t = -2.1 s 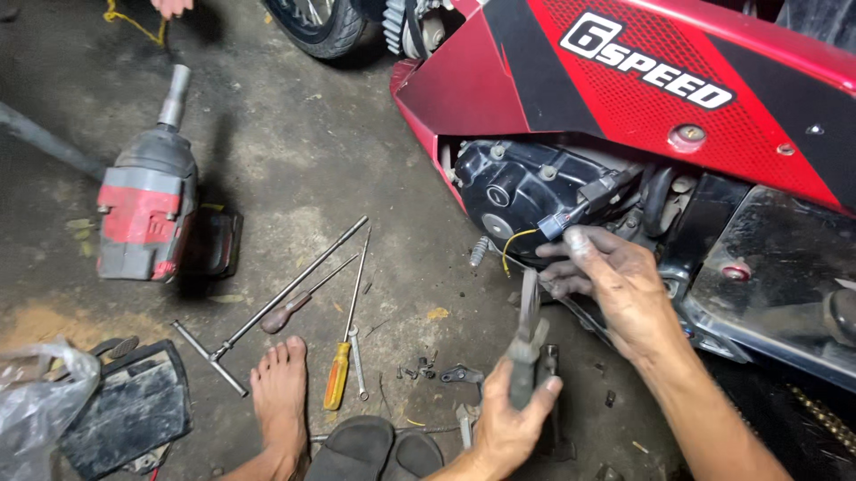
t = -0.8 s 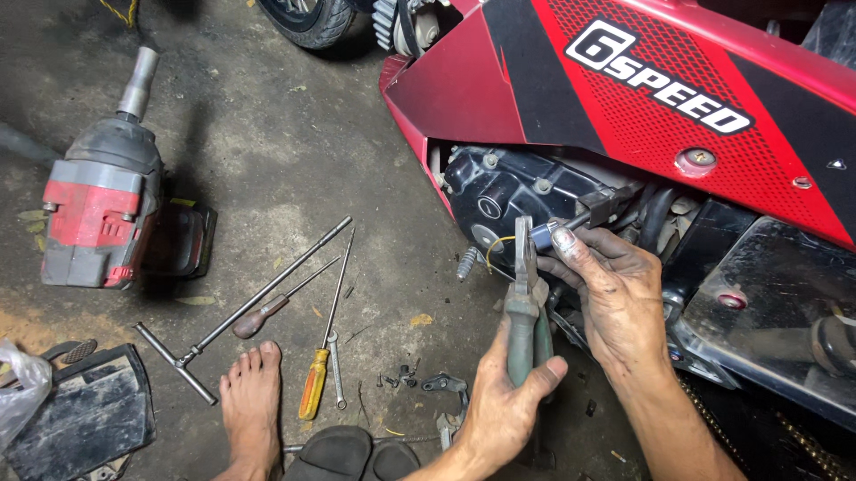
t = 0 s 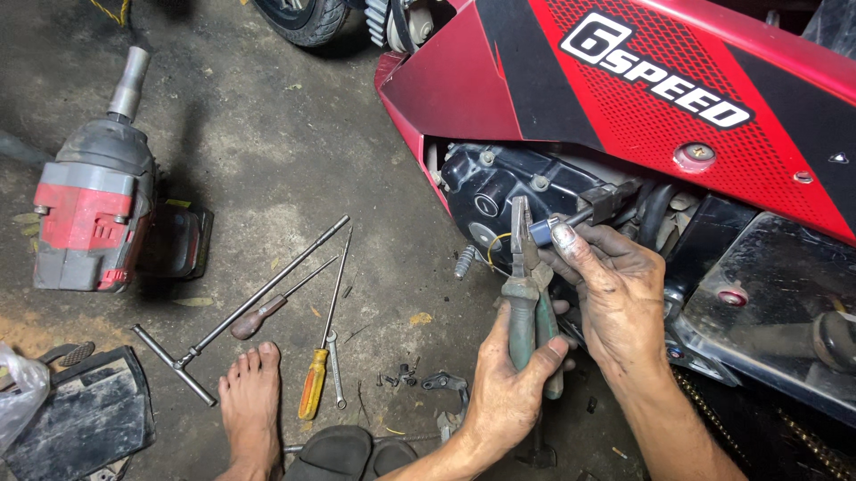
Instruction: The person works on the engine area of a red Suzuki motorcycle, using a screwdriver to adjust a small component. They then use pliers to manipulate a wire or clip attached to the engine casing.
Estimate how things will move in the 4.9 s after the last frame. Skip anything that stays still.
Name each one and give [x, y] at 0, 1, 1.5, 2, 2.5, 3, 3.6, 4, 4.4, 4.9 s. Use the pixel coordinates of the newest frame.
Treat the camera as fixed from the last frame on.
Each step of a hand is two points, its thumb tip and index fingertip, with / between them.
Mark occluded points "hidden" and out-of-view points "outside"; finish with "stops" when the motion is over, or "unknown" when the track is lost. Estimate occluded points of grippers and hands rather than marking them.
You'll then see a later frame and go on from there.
green-handled pliers: [524, 287] [530, 288] [530, 287] [532, 290] [533, 289] [529, 283] [514, 295] [432, 336] [426, 323] [471, 361]
blue electrical connector on cable: [544, 231] [547, 234] [549, 233] [549, 231] [551, 230] [549, 228] [554, 229] [588, 252] [599, 254] [593, 264]
short yellow wire piece: [491, 244] [495, 244] [504, 249] [494, 232] [498, 229] [502, 235] [414, 242] stops
left hand: [562, 336]/[551, 297] [570, 338]/[560, 303] [566, 329]/[551, 330] [573, 337]/[562, 296] [572, 337]/[565, 299] [564, 319]/[551, 322] [547, 347]/[536, 311] [427, 359]/[422, 323] [422, 348]/[411, 319] [570, 278]/[574, 262]
right hand: [564, 235]/[560, 230] [569, 237]/[567, 234] [569, 235]/[565, 234] [571, 234]/[568, 233] [571, 233]/[569, 231] [568, 232]/[565, 227] [575, 231]/[562, 225] [611, 244]/[598, 243] [600, 293]/[601, 234] [604, 275]/[605, 248]

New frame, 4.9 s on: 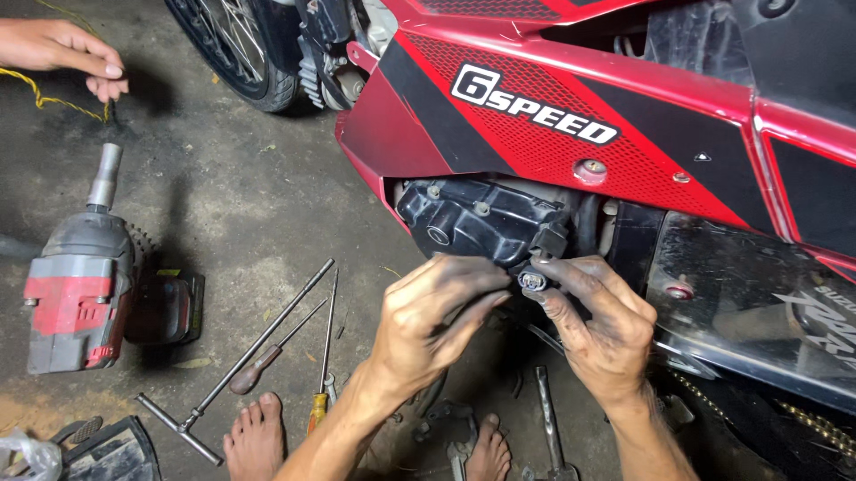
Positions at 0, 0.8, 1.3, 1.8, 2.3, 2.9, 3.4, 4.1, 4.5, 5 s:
blue electrical connector on cable: [532, 279] [520, 278] [514, 275] [512, 275] [511, 273] [504, 272] stops
left hand: [501, 299]/[504, 283] [504, 286]/[505, 275] [497, 284]/[499, 273] [494, 286]/[496, 275] [495, 281]/[496, 270] [493, 286]/[488, 269] [481, 274]/[484, 280] [488, 283]/[484, 268] [486, 286]/[484, 270] [484, 271]/[488, 275]
right hand: [544, 289]/[542, 263] [531, 286]/[531, 263] [525, 282]/[523, 263] [524, 280]/[520, 262] [521, 286]/[521, 262] [516, 285]/[515, 262] [513, 280]/[510, 264] [514, 284]/[515, 263] [514, 279]/[514, 262] [514, 276]/[508, 271]

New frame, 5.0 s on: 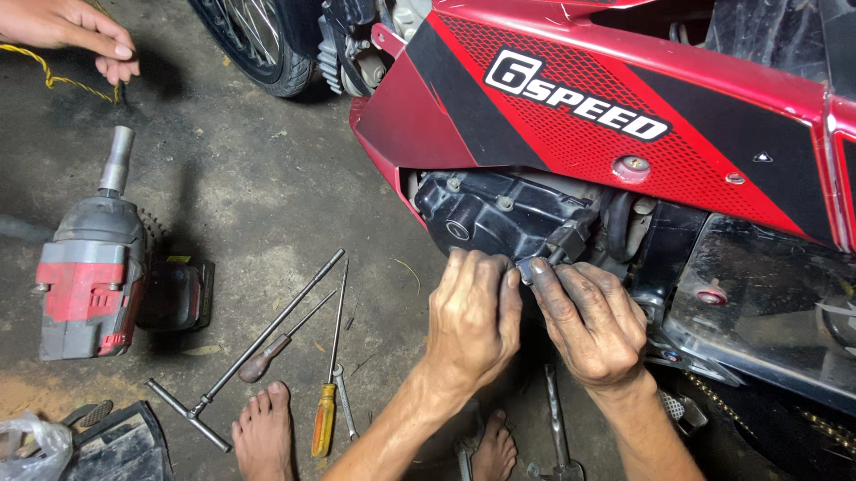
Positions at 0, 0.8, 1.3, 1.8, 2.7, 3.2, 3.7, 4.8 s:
left hand: [509, 270]/[512, 274] [515, 289]/[516, 271] [511, 272]/[512, 274] [507, 280]/[505, 274] [501, 264]/[509, 294] [516, 290]/[521, 272] [506, 269]/[510, 285] [508, 281]/[505, 287]

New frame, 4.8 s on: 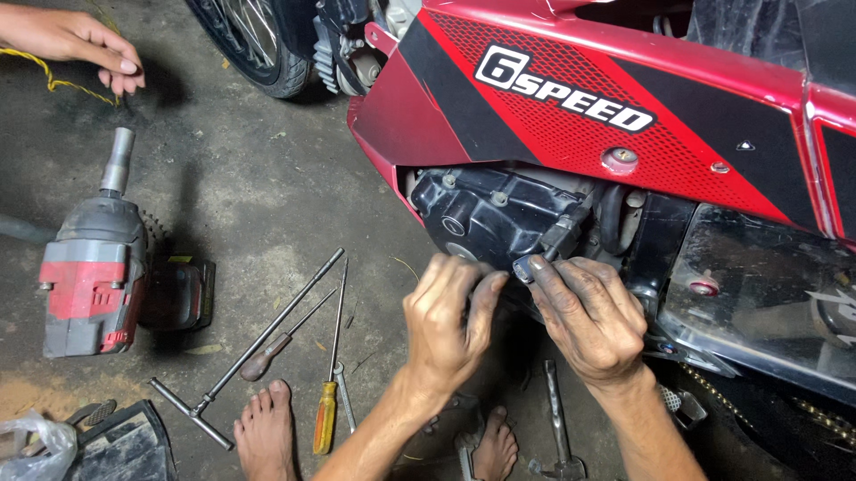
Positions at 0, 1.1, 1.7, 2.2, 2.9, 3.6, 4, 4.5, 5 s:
left hand: [501, 275]/[499, 281] [510, 284]/[511, 267] [496, 268]/[498, 272] [510, 277]/[511, 267] [506, 276]/[507, 266] stops

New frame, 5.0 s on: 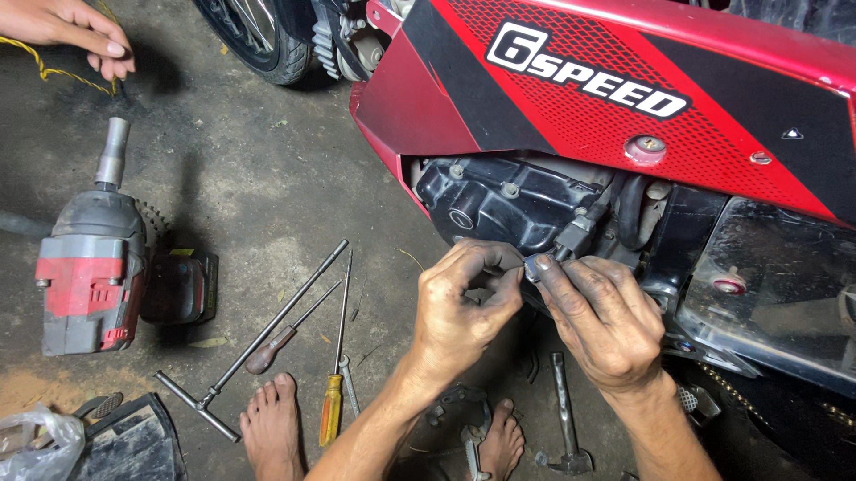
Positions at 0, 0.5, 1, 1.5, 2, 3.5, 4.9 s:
blue electrical connector on cable: [534, 267] [538, 270] [540, 272] [540, 271] [544, 273] [579, 293] hidden
left hand: [513, 269]/[516, 269] [520, 271]/[522, 270] [528, 275]/[528, 269] [523, 281]/[527, 273] [527, 295]/[529, 271] [379, 326]/[384, 313] [462, 315]/[465, 327]
right hand: [545, 275]/[541, 261] [547, 272]/[542, 268] [546, 280]/[543, 266] [545, 281]/[548, 261] [550, 281]/[556, 263] [586, 299]/[581, 268] [536, 379]/[536, 346]

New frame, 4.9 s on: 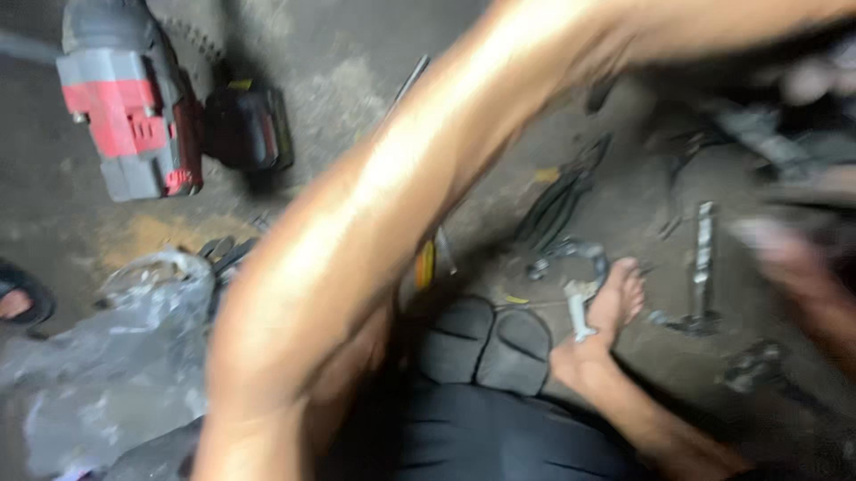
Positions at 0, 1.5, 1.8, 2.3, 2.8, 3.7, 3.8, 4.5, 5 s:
small grey connector plug: hidden outside outside outside outside [820, 297] [854, 311] [841, 298] outside
left hand: [623, 149]/[619, 168] outside outside outside outside [520, 242]/[518, 234] [511, 216]/[513, 214] [451, 143]/[457, 138] [701, 267]/[714, 256]
right hand: [717, 243]/[729, 196] outside outside outside outside [847, 311]/[837, 271] outside/[855, 280] [853, 309]/outside outside

